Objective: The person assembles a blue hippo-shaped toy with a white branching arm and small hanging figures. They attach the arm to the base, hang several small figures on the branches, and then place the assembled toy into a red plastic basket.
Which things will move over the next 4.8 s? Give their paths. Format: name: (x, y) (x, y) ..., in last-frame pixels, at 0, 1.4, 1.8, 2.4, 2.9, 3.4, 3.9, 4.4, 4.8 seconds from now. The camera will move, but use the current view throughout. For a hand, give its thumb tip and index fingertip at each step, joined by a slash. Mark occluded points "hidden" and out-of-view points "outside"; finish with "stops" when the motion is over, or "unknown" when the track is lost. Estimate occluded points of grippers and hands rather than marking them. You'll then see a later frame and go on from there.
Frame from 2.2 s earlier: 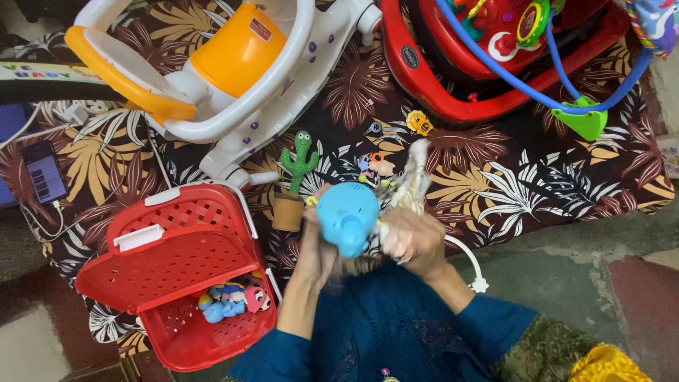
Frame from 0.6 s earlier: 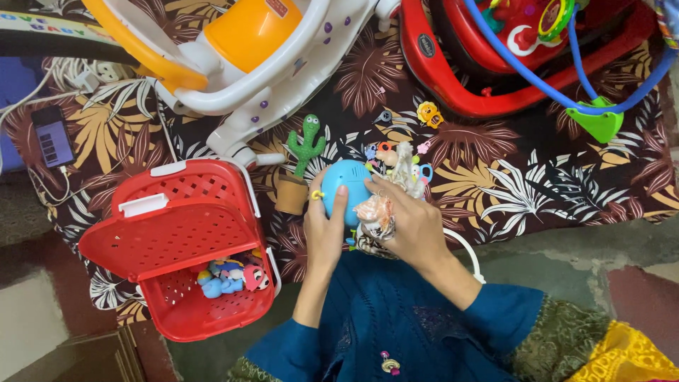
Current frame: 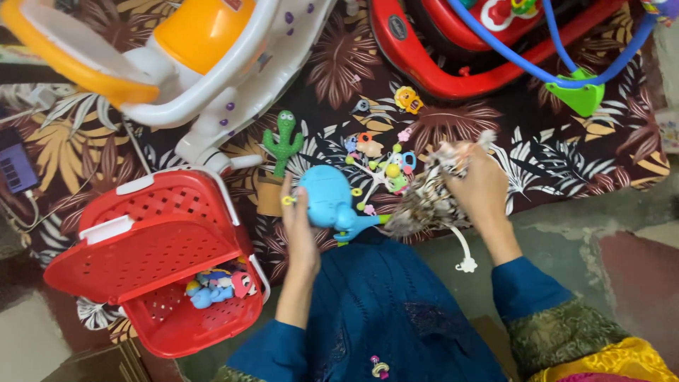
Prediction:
blue hippo-shaped toy: (326, 197) (318, 189) (299, 202) (318, 244) (343, 256) (287, 188) (245, 204) (279, 302) (336, 271)
patterned white cloth: (435, 191) (441, 163) stops
white branching arm with green ball tips: (378, 177) (357, 131) (412, 128) outside outside outside hidden outside outside
left hand: (299, 192)/(290, 176) (300, 192)/(298, 180) (267, 203)/(298, 170) (272, 247)/(322, 183) (305, 253)/(341, 207) (228, 177)/(269, 130) (181, 205)/(246, 151) (209, 311)/(287, 220) (295, 265)/(331, 221)
right hand: (442, 168)/(458, 147) (375, 160)/(375, 158) (402, 150)/(401, 141) (382, 202)/(424, 139) (392, 222)/(413, 202) (397, 241)/(419, 206) (432, 241)/(434, 221) (417, 185)/(402, 164) (446, 163)/(416, 150)

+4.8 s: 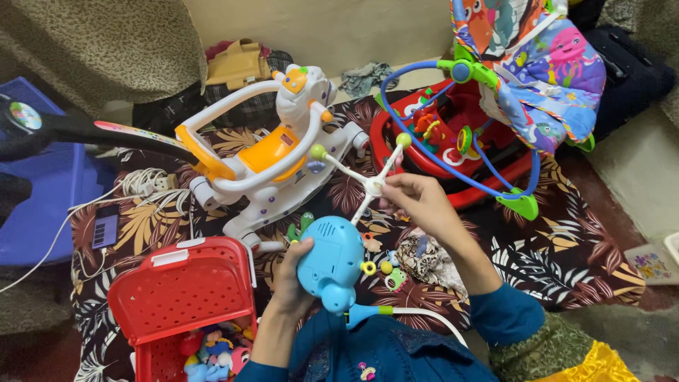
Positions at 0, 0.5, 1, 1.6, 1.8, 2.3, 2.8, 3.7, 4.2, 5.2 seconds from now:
blue hippo-shaped toy: (331, 260) (311, 255) (314, 247) (310, 247) (317, 253) (315, 262) (312, 261) (314, 266) (314, 264) (306, 251)
white branching arm with green ball tips: (373, 186) (364, 183) (348, 176) (341, 167) (354, 175) (359, 182) (355, 181) (365, 191) (357, 185) (367, 174)
left hand: (307, 238)/(332, 236) (287, 237)/(315, 233) (299, 236)/(312, 223) (290, 240)/(306, 221) (299, 247)/(315, 229) (299, 256)/(317, 231) (298, 256)/(314, 231) (298, 263)/(317, 235) (299, 261)/(316, 232) (289, 253)/(303, 214)
right hand: (384, 187)/(374, 187) (390, 175)/(373, 178) (392, 185)/(384, 172) (396, 168)/(387, 165) (377, 180)/(367, 183) (387, 164)/(378, 150) (395, 163)/(377, 153) (417, 148)/(412, 141) (367, 198)/(358, 190) (374, 189)/(361, 180)

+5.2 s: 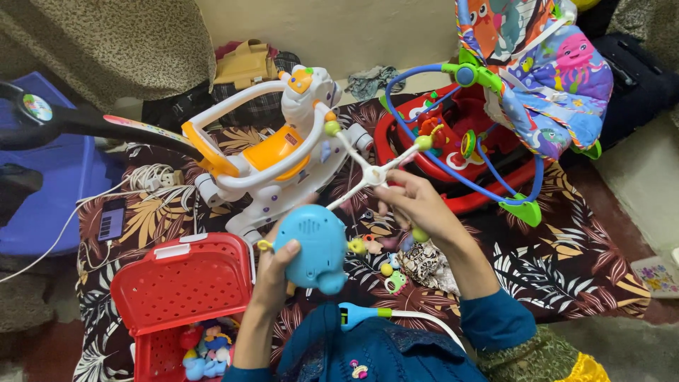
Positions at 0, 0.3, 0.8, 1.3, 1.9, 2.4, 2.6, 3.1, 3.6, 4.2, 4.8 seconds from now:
blue hippo-shaped toy: (311, 247) (299, 219) (313, 181) (326, 176) (339, 173) (341, 173) (342, 175) (338, 174) (338, 175) (331, 173) (336, 184)
white branching arm with green ball tips: (373, 175) (374, 185) (362, 197) (360, 199) (365, 198) (365, 199) (365, 201) (363, 203) (364, 205) (360, 204) (353, 219)
left hand: (294, 247)/(309, 212) (279, 218)/(285, 199) (311, 200)/(291, 172) (340, 203)/(310, 169) (347, 203)/(323, 161) (350, 203)/(323, 159) (350, 205)/(324, 157) (339, 203)/(323, 161) (340, 201)/(324, 162) (333, 184)/(317, 164) (314, 163)/(327, 157)
right hand: (380, 190)/(368, 181) (380, 199)/(370, 190) (369, 209)/(359, 204) (363, 213)/(354, 205) (360, 208)/(355, 198) (366, 214)/(363, 201) (368, 213)/(362, 203) (369, 217)/(366, 205) (372, 223)/(369, 206) (367, 217)/(357, 210) (361, 233)/(353, 224)

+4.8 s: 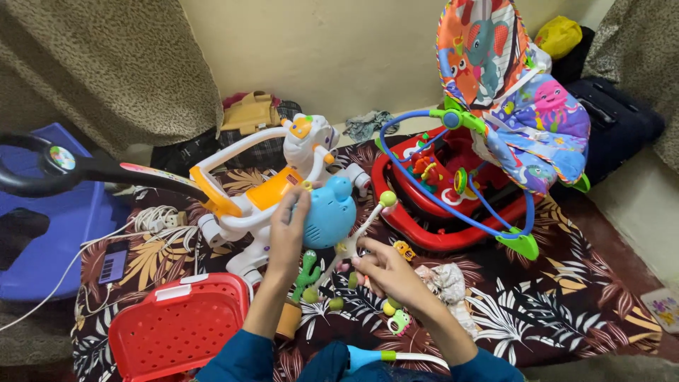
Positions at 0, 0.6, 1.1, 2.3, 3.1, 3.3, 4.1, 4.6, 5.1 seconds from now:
white branching arm with green ball tips: (346, 246) (347, 248) (335, 236) (342, 236) (336, 241) (336, 239) (330, 242) stops
left hand: (306, 194)/(319, 188) (318, 198)/(319, 192) (310, 193)/(311, 187) (311, 201)/(313, 194) (319, 199)/(317, 193) (316, 201)/(315, 193) (310, 201)/(311, 192) stops
right hand: (354, 260)/(346, 251) (352, 255)/(342, 253) (351, 262)/(345, 255) (365, 244)/(362, 228) (359, 245)/(357, 241) (364, 240)/(364, 236) (367, 230)/(356, 228) (357, 245)/(355, 245) (356, 249)/(349, 253)

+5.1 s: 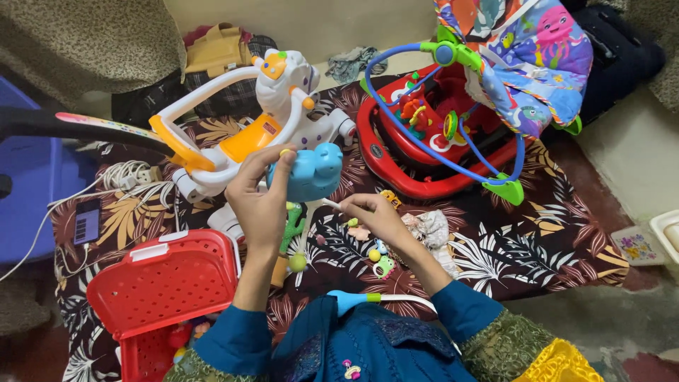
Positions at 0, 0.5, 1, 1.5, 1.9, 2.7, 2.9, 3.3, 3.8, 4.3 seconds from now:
blue hippo-shaped toy: (312, 174) (285, 169) (276, 165) (285, 176) (291, 196) (296, 218) (294, 214) (282, 184) (282, 121) (258, 80)
white branching arm with green ball tips: (314, 204) (301, 195) (297, 188) (302, 190) (308, 195) (311, 209) (313, 208) (311, 184) (329, 148) (332, 138)
small yellow hanging ball: (375, 255) (375, 255) (375, 255) (375, 255) (375, 255) (359, 248) (356, 246) (355, 194) (346, 172) (366, 161)
left hand: (290, 154)/(289, 147) (260, 147)/(268, 149) (248, 149)/(256, 149) (261, 166)/(263, 163) (273, 192)/(274, 193) (280, 219)/(281, 222) (277, 213)/(277, 217) (257, 181)/(258, 184) (232, 103)/(240, 102) (192, 55)/(214, 40)
right hand: (343, 205)/(336, 210) (349, 204)/(348, 221) (354, 196)/(341, 218) (383, 198)/(376, 206) (390, 245)/(395, 245) (365, 263)/(355, 252) (351, 250)/(355, 242) (348, 196)/(345, 197) (332, 176)/(322, 169) (345, 161)/(337, 147)

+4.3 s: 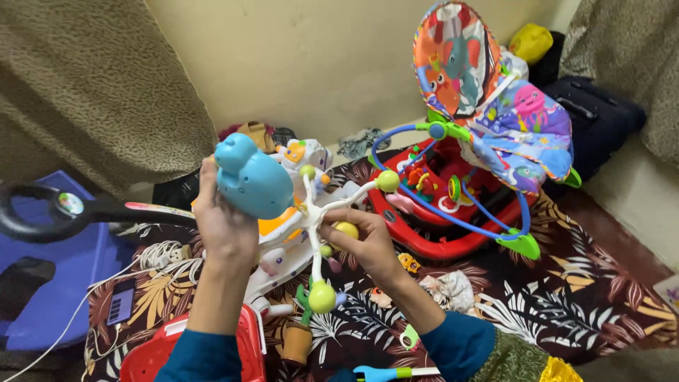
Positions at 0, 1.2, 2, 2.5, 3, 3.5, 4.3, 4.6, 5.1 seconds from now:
blue hippo-shaped toy: (253, 178) (227, 122) (235, 112) (236, 113) (238, 107) (251, 113) (286, 166) (288, 173) (279, 163)
white branching arm with green ball tips: (314, 216) (296, 177) (303, 160) (295, 160) (301, 160) (308, 156) (327, 141) (324, 146) (312, 128)
small yellow hanging ball: (345, 232) (327, 222) (319, 199) (312, 210) (343, 207) (350, 212) (365, 186) (377, 186) (397, 187)
left hand: (203, 167)/(220, 155) (166, 106)/(187, 94) (186, 94)/(213, 87) (205, 97)/(232, 90) (201, 98)/(223, 82) (218, 103)/(241, 89) (301, 179)/(306, 174) (301, 180)/(310, 177) (280, 183)/(300, 187)
right hand: (327, 234)/(321, 223) (319, 196)/(336, 181) (329, 170)/(336, 165) (312, 181)/(332, 182) (305, 196)/(325, 188) (314, 189)/(338, 203) (347, 161)/(352, 158) (336, 161)/(347, 183) (363, 161)/(390, 167)

